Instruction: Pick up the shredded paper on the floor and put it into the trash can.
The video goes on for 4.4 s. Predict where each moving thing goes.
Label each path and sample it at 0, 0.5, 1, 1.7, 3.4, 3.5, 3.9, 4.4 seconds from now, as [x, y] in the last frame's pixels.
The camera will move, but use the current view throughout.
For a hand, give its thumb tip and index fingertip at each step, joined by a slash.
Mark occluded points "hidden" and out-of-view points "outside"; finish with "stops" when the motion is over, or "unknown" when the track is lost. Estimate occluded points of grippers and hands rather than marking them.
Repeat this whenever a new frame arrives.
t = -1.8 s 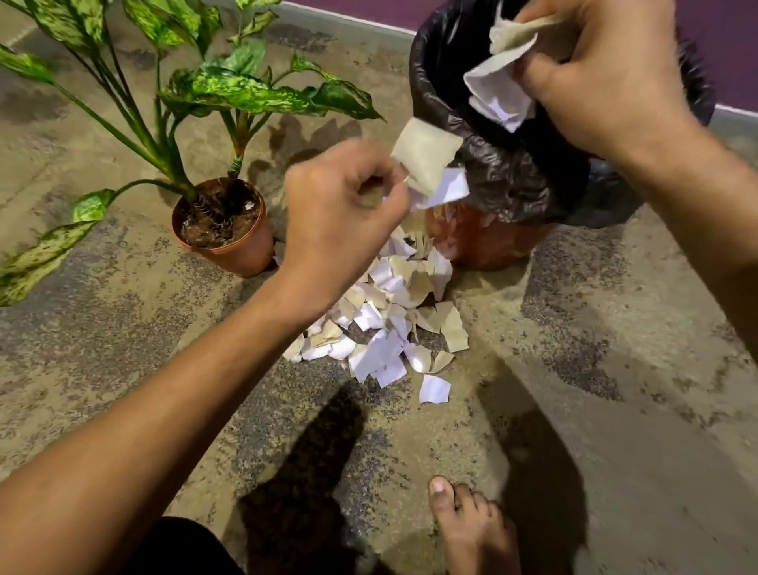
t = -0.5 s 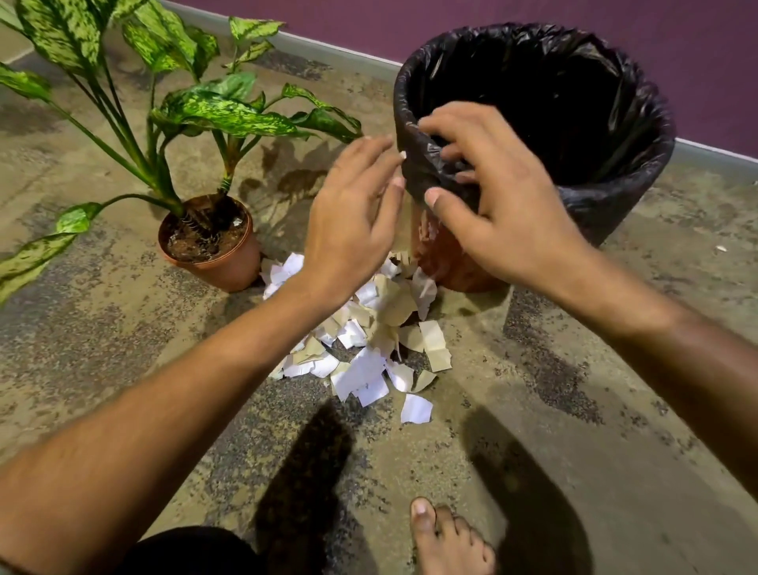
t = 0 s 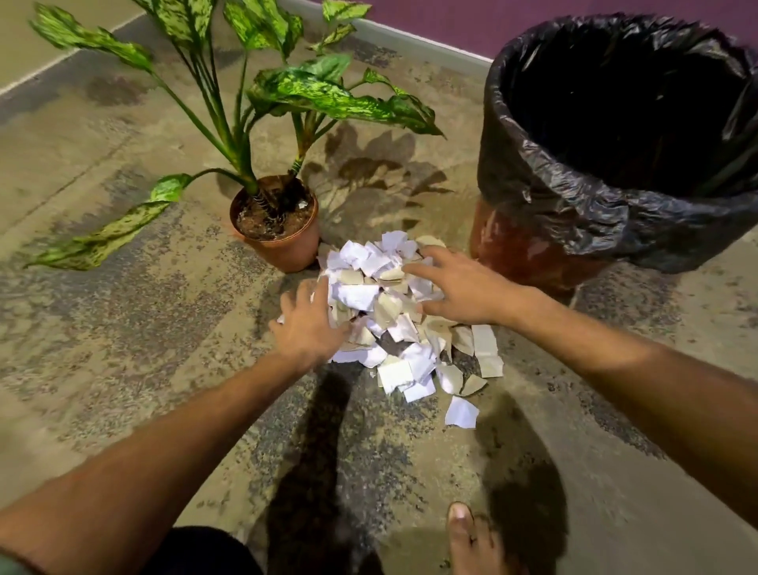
pile of torn paper scraps: [391, 314] [380, 313] [414, 345] [431, 350] [466, 373] stops
handful of white and beige paper scraps: hidden hidden hidden hidden [500, 145] [514, 135] [599, 56] [617, 75]
handful of mostly beige paper scraps: hidden hidden hidden hidden hidden [588, 117] [643, 162] [673, 128]
left hand: [353, 321]/[322, 274] [362, 344]/[345, 284] [423, 413]/[427, 373] [434, 392]/[421, 325] [473, 153]/[495, 142] [497, 129]/[515, 115] [575, 39]/[602, 4] [602, 109]/[631, 69]
right hand: [416, 305]/[402, 262] [383, 320]/[366, 275] [467, 390]/[458, 372] [492, 385]/[484, 324] unknown

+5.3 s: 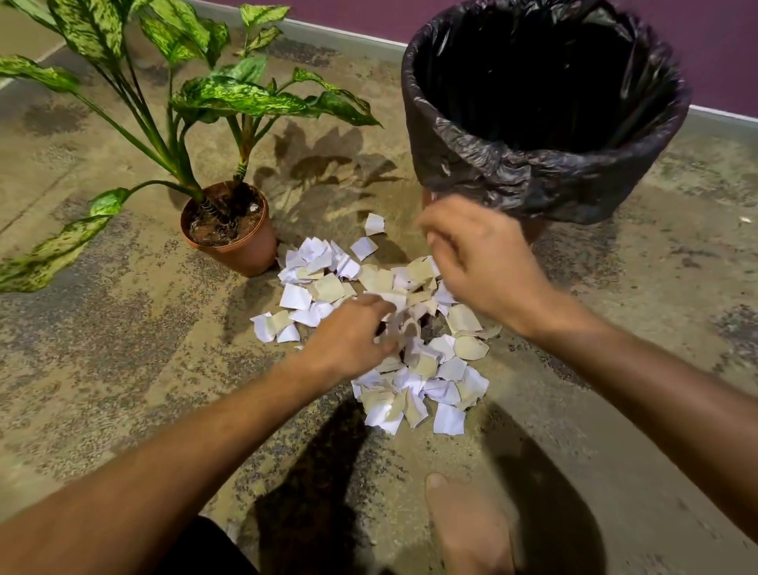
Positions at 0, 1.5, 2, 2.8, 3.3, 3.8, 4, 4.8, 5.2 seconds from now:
handful of white and beige paper scraps: hidden [417, 259] [497, 63] hidden hidden hidden hidden hidden hidden
handful of white and beige paper scraps: hidden [402, 319] [415, 314] [525, 129] [535, 115] hidden hidden hidden hidden
left hand: [401, 344]/[391, 310] [391, 319]/[401, 317] [410, 310]/[420, 310] [476, 133]/[484, 121] [510, 81]/[544, 56] [386, 172]/[417, 131] [341, 231]/[361, 208] [316, 381]/[289, 308] [320, 387]/[289, 308]
right hand: [438, 241]/[419, 230] [425, 247]/[413, 218] [436, 506]/[443, 508] [583, 8]/outside unknown

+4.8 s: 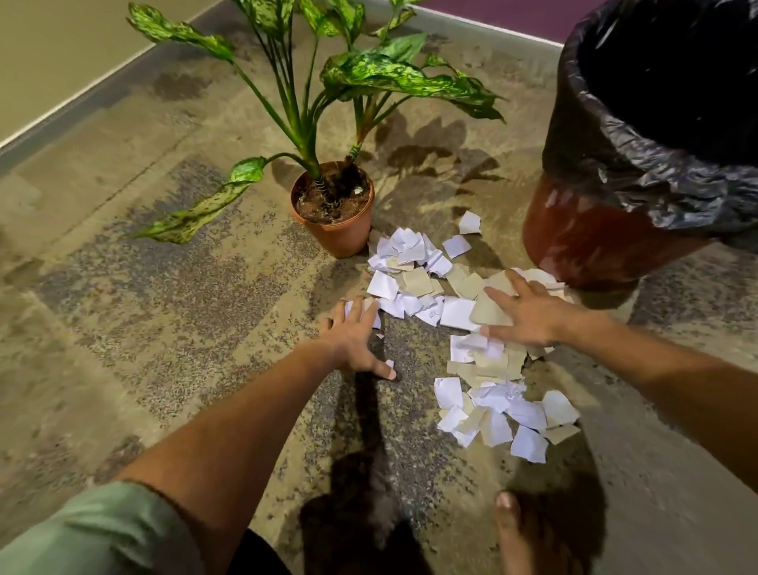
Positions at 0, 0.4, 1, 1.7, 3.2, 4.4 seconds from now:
pile of torn paper scraps: [474, 344] [476, 346] [468, 337] [473, 346] [524, 372] [524, 372]
handful of mostly white paper scraps: hidden hidden hidden hidden [493, 296] [662, 34]
left hand: [394, 374]/[375, 296] [395, 379]/[374, 296] [396, 358]/[371, 279] [400, 342]/[390, 275] [476, 289]/[486, 287] [627, 80]/[641, 79]
right hand: [478, 332]/[480, 288] [440, 273]/[453, 266] [425, 266]/[440, 219] [414, 341]/[397, 306] [568, 311]/[550, 304] [554, 493]/[545, 492]

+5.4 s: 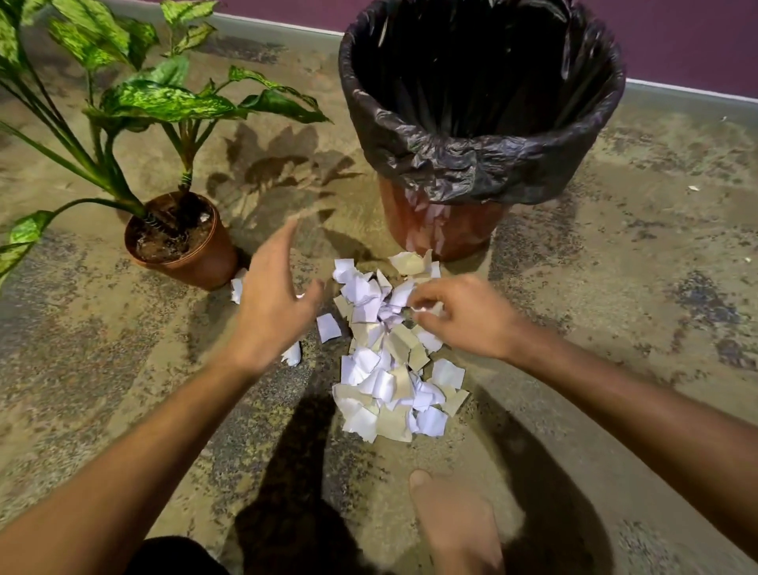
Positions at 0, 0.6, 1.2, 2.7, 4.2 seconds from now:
handful of mostly white paper scraps: hidden hidden [359, 360] [424, 260] hidden
handful of white and beige paper scraps: hidden hidden [402, 356] [483, 100] hidden
left hand: [324, 282]/[289, 225] [371, 408]/[343, 316] [341, 357]/[356, 354] [395, 248]/[413, 239] [299, 295]/[293, 271]
right hand: [413, 322]/[407, 301] [421, 434]/[396, 341] [419, 358]/[401, 345] [460, 474]/[460, 452] [380, 327]/[370, 311]

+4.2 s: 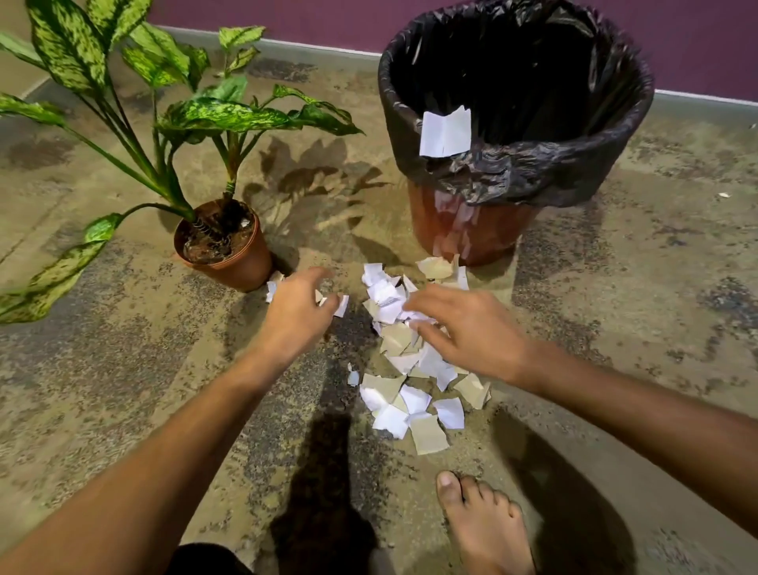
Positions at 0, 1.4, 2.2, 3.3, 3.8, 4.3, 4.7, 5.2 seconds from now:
pile of torn paper scraps: [412, 362] [415, 348] [424, 365] [410, 385] [414, 391] stops
handful of white and beige paper scraps: hidden hidden hidden [397, 341] [372, 315] [366, 215] [365, 113] [450, 41]
handful of mostly beige paper scraps: hidden hidden hidden hidden [437, 321] [410, 224] [448, 126] hidden
left hand: [335, 294]/[328, 272] [320, 311]/[276, 272] [387, 336]/[398, 315] [390, 351]/[401, 322] [367, 303]/[373, 286] [363, 207]/[363, 184] [356, 103]/[340, 72] [443, 23]/[430, 12]
right hand: [414, 324]/[403, 309] [373, 320]/[360, 284] [430, 307]/[429, 277] [443, 366]/[415, 318] [449, 303]/[433, 295] [417, 342]/[422, 339] [479, 448]/[485, 442] [492, 110]/[506, 60]

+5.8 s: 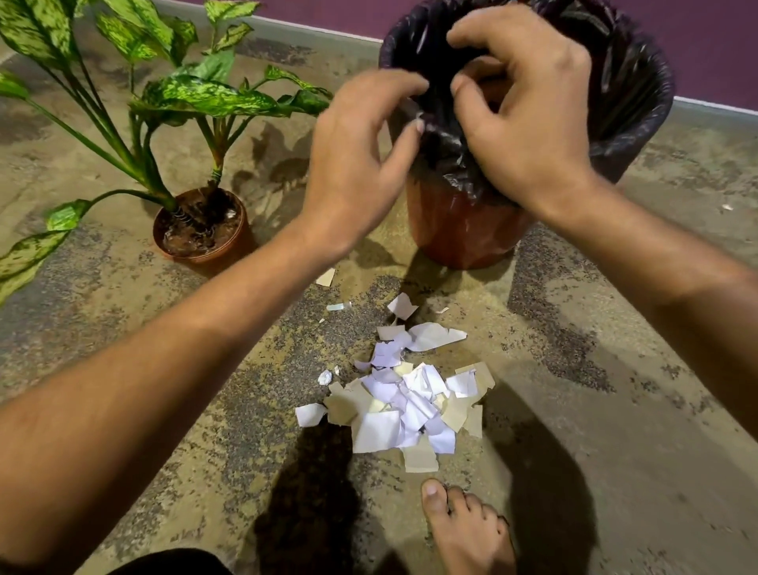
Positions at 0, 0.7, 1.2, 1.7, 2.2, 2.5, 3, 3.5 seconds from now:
pile of torn paper scraps: [405, 401] [401, 395] [390, 358] [393, 342] [394, 339] [394, 337] [409, 328] [407, 331]
handful of white and beige paper scraps: hidden hidden hidden hidden [366, 351] [370, 354] [372, 338] [344, 319]
left hand: [412, 126]/[413, 90] [360, 437]/[320, 357] [387, 386]/[364, 330] [365, 402]/[340, 321] [365, 377]/[365, 330] [362, 371]/[360, 317] [367, 345]/[370, 329] [341, 311]/[341, 309]
right hand: [454, 442]/[463, 421] [465, 443]/[414, 343] [409, 369]/[388, 314] [410, 460]/[387, 374] [399, 399]/[378, 355] [400, 371]/[401, 373] [378, 425]/[394, 338] [408, 393]/[393, 390]

